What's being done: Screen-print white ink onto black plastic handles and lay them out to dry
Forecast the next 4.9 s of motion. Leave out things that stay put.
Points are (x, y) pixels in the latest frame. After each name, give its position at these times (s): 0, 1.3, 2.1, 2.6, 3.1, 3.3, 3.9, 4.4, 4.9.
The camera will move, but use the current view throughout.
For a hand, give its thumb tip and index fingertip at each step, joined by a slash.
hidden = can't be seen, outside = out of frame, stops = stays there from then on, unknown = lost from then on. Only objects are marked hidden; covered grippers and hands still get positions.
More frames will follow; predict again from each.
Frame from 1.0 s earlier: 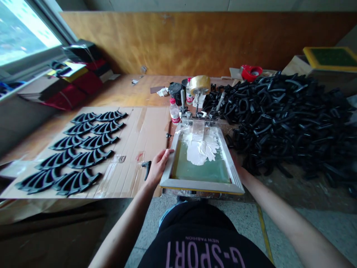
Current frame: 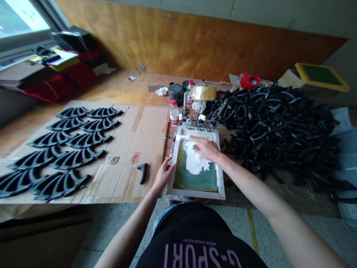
screen-printing frame: (196, 162) (197, 162) (220, 123) (220, 123) (220, 123) (224, 123) (198, 163) (198, 162) (208, 157)
small squeegee: (197, 147) (200, 161) (205, 110) (205, 110) (205, 110) (205, 110) (197, 145) (198, 162) (202, 107)
black plastic handle: hidden hidden (198, 162) (174, 167) (139, 175) stops
black plastic handle: hidden hidden hidden (245, 171) (202, 162) (197, 163) hidden hidden hidden
left hand: (175, 164)/(172, 158) (175, 164)/(173, 159) (177, 137)/(182, 139) unknown
right hand: (196, 149)/(196, 146) (203, 164)/(199, 166) (204, 163)/(207, 163) (241, 164)/(240, 164) (207, 161)/(203, 159) (200, 164)/(194, 162) (197, 150)/(195, 144) (203, 165)/(198, 166) (222, 125)/(222, 120)

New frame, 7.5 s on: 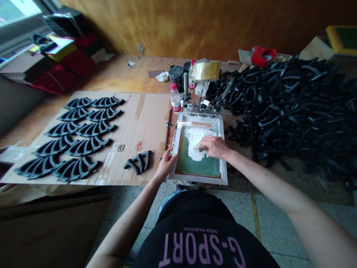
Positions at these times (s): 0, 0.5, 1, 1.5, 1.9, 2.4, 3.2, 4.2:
screen-printing frame: (199, 149) (202, 149) (235, 100) (235, 100) (235, 100) (226, 110) (200, 149) (224, 113)
small squeegee: (200, 145) (201, 121) hidden hidden hidden (204, 93) (202, 151) (202, 98)
black plastic handle: hidden hidden (201, 149) (123, 175) (130, 165) (127, 166) (127, 166) hidden
black plastic handle: hidden hidden hidden hidden (220, 150) (200, 148) hidden (203, 150)
left hand: (177, 155)/(173, 148) (169, 146)/(171, 142) (179, 133)/(186, 133) (131, 169)/(141, 171) (138, 162)/(138, 173) (152, 104)/(174, 109) (175, 156)/(173, 151) (153, 105)/(170, 109)
right hand: (206, 150)/(203, 152) (208, 121)/(207, 108) (205, 150)/(207, 151) (252, 168)/(243, 165) (219, 154)/(221, 149) (210, 147)/(213, 146) (208, 153)/(205, 157) (221, 134)/(223, 134)

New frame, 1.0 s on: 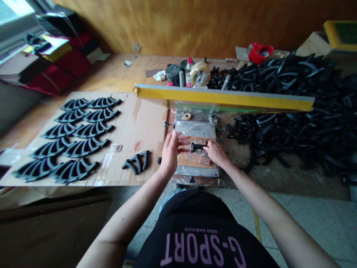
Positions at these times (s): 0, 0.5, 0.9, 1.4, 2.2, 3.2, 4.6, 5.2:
screen-printing frame: (215, 101) (215, 101) (215, 101) (222, 108) (198, 147) (221, 112) (201, 108) (201, 108)
small squeegee: hidden hidden hidden (199, 91) (199, 150) (201, 97) stops
black plastic handle: (139, 162) (139, 162) (139, 162) (139, 162) (139, 162) hidden (133, 154) (137, 153)
black plastic handle: (131, 165) (131, 165) (131, 165) (131, 165) (131, 165) hidden (122, 155) (125, 153)
black plastic handle: (198, 147) (120, 175) (128, 165) (123, 166) (123, 166) hidden (114, 159) (118, 155)
black plastic handle: hidden hidden (218, 148) (198, 147) hidden (201, 149) hidden (122, 164)
left hand: (175, 132)/(182, 132) (129, 169)/(139, 172) (136, 162)/(136, 173) (146, 103)/(169, 108) (173, 156)/(171, 150) (146, 104)/(165, 108) unknown
right hand: (203, 149)/(205, 150) (250, 165)/(241, 162) (217, 152)/(218, 148) (207, 146)/(211, 144) (205, 152)/(203, 155) (218, 132)/(220, 132) (144, 165)/(143, 160) (144, 163)/(148, 165)

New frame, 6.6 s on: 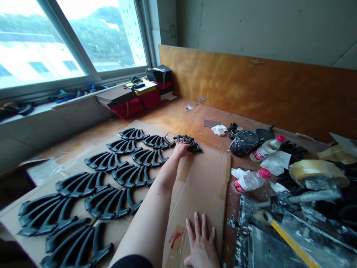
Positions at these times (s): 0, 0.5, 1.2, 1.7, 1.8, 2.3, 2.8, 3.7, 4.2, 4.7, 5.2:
screen-printing frame: (315, 237) (315, 237) (315, 237) (315, 237) (315, 237) (315, 237) (315, 237) (315, 237) outside outside outside
black plastic handle: (196, 147) (193, 149) (199, 156) stops
black plastic handle: (192, 144) (188, 146) (195, 154) stops
black plastic handle: (187, 141) (183, 144) (190, 152) stops
black plastic handle: (183, 139) (178, 143) (186, 151) stops
black plastic handle: (178, 139) (172, 145) (179, 150) stops
left hand: (191, 155)/(190, 147) (188, 159)/(186, 150) (187, 214)/(187, 199) outside/(194, 252) unknown
right hand: (186, 263)/(186, 220) (186, 262)/(186, 220) outside outside outside outside unknown

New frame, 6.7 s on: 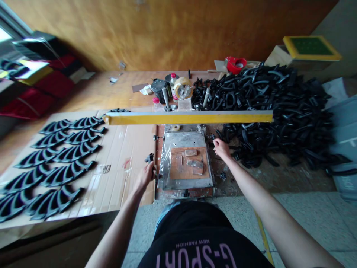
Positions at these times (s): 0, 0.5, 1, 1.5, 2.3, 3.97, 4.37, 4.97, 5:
screen-printing frame: (189, 118) (189, 118) (188, 159) (187, 158) (188, 159) (199, 117) (189, 160) stops
small squeegee: (185, 105) (185, 105) (185, 105) (186, 157) (185, 128) (185, 128) (185, 128) (189, 165) (189, 164)
black plastic handle: (150, 160) (132, 171) stops
black plastic handle: (215, 141) (193, 153) hidden hidden hidden hidden (131, 175) stops
right hand: (212, 144)/(210, 146) (203, 154)/(197, 150) unknown

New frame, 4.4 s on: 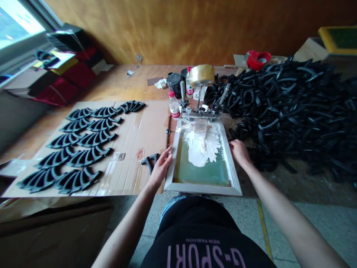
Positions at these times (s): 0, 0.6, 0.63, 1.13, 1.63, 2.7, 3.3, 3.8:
screen-printing frame: (202, 156) (199, 154) (199, 154) (200, 156) (220, 110) (215, 114) (203, 155) (199, 154)
small squeegee: (201, 127) (203, 161) (203, 160) (198, 146) (203, 99) (203, 99) (203, 99) (199, 155)
black plastic handle: hidden hidden hidden hidden (203, 155) (146, 168) (141, 168) (141, 168)
left hand: (171, 155)/(172, 149) (176, 160)/(175, 155) (176, 160)/(175, 155) (175, 159)/(173, 153) (154, 116)/(170, 115) (151, 155)/(151, 162) (166, 148)/(173, 147) (176, 159)/(174, 155)
right hand: (228, 143)/(222, 143) (206, 163)/(205, 165) (205, 162)/(205, 165) (198, 152)/(194, 147) (218, 142)/(221, 143) (223, 146)/(221, 141) (230, 141)/(225, 139) (204, 157)/(200, 158)

